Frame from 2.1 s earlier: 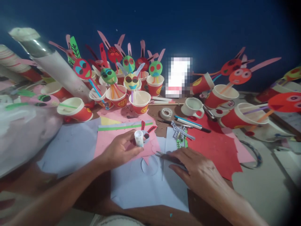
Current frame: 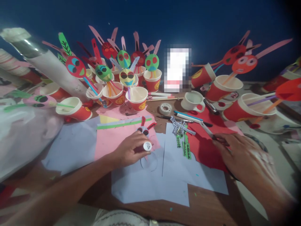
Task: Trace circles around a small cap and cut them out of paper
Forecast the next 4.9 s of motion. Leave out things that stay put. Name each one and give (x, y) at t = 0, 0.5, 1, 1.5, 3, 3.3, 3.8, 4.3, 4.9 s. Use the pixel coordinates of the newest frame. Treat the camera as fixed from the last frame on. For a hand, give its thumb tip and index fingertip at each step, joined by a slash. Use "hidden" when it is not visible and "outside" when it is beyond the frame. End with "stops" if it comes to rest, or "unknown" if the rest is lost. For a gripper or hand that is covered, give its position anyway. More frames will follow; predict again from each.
black-handled scissors: (217, 139) (213, 142) (215, 142) (217, 153) stops
right hand: (216, 141)/(217, 138) (212, 143)/(212, 141) (211, 142)/(213, 139) (159, 150)/(152, 143) (156, 150)/(144, 146) (162, 157)/(153, 152) (158, 187)/(151, 178) (159, 166)/(154, 166) (160, 168)/(155, 169)

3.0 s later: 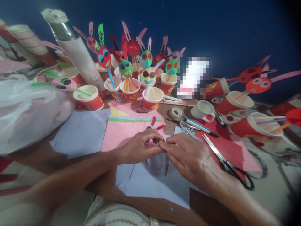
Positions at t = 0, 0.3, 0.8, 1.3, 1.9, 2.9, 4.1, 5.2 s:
right hand: (170, 149)/(159, 143) (174, 156)/(166, 151) (163, 185)/(157, 176) (166, 165)/(160, 165) (165, 167)/(161, 168) (178, 163)/(171, 162) (171, 156)/(170, 163) (208, 130)/(205, 130)

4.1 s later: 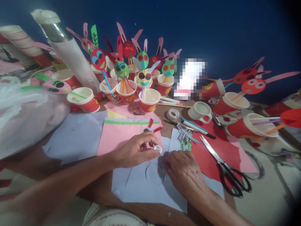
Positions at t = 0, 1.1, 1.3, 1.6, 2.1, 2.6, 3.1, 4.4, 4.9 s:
black and clear pen: (180, 126) (180, 126) (180, 126) (182, 125) (195, 125) (223, 123) (197, 157) (224, 133) (174, 130)
right hand: (168, 160)/(167, 166) (205, 132)/(202, 132) (201, 128)/(198, 129) (193, 128)/(190, 127) (199, 130)/(198, 127) (237, 123)/(232, 121) (196, 161)/(192, 158) (214, 133)/(209, 131) (170, 128)/(168, 135)

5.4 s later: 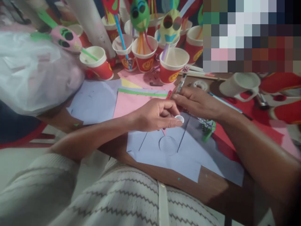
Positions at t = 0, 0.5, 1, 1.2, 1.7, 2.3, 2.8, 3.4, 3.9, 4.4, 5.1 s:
black and clear pen: (178, 91) (164, 94) (171, 91) (179, 93) (201, 109) (197, 144) (191, 151) (180, 153) (177, 153) (192, 148) (207, 117)
right hand: (171, 97)/(174, 107) (163, 103)/(162, 109) (166, 99)/(168, 106) (173, 99)/(174, 108) (189, 111)/(186, 120) (187, 141)/(182, 142) (182, 146)/(178, 144) (175, 144)/(170, 143) (172, 143)/(168, 142) (183, 143)/(180, 143) (191, 117)/(187, 121)

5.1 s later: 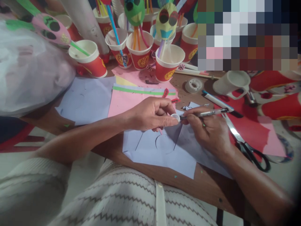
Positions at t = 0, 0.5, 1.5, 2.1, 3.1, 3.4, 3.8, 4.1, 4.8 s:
white glue stick: (174, 118) (174, 118) (174, 118) (174, 118) (159, 99) (149, 95) (155, 110) (157, 111) (160, 114)
black and clear pen: (203, 114) (186, 97) (164, 90) (166, 88) (227, 122) (213, 133) (216, 134) (218, 135) (216, 133)
left hand: (178, 122)/(174, 118) (178, 121)/(173, 118) (178, 122)/(173, 119) (178, 122)/(173, 118) (157, 90)/(158, 93) (146, 82)/(148, 87) (156, 111)/(158, 108) (158, 112)/(159, 109) (163, 116)/(161, 115)
right hand: (188, 115)/(183, 119) (177, 100)/(177, 111) (162, 98)/(165, 105) (163, 97)/(170, 106) (215, 124)/(212, 117) (204, 134)/(200, 127) (206, 133)/(200, 128) (207, 133)/(202, 129) (205, 132)/(199, 128)

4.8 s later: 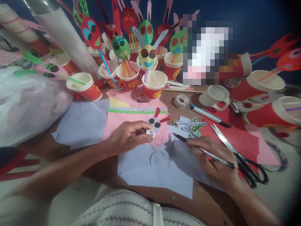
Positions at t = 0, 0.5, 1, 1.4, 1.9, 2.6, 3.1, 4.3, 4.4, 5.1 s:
white glue stick: (150, 134) (148, 135) (150, 138) stops
black and clear pen: (204, 151) (204, 151) (203, 151) (198, 156) (176, 156) (179, 148) (179, 142) (161, 117) (160, 117) (151, 111)
left hand: (153, 137)/(152, 135) (150, 139)/(150, 135) (151, 142)/(153, 137) (153, 144)/(153, 140) stops
right hand: (194, 149)/(187, 146) (194, 151)/(188, 147) (193, 150)/(187, 147) (187, 155)/(180, 151) (166, 156)/(162, 156) (169, 147)/(164, 147) (168, 142)/(164, 143) (154, 122)/(158, 130) (153, 121)/(157, 129) (146, 120)/(151, 127)

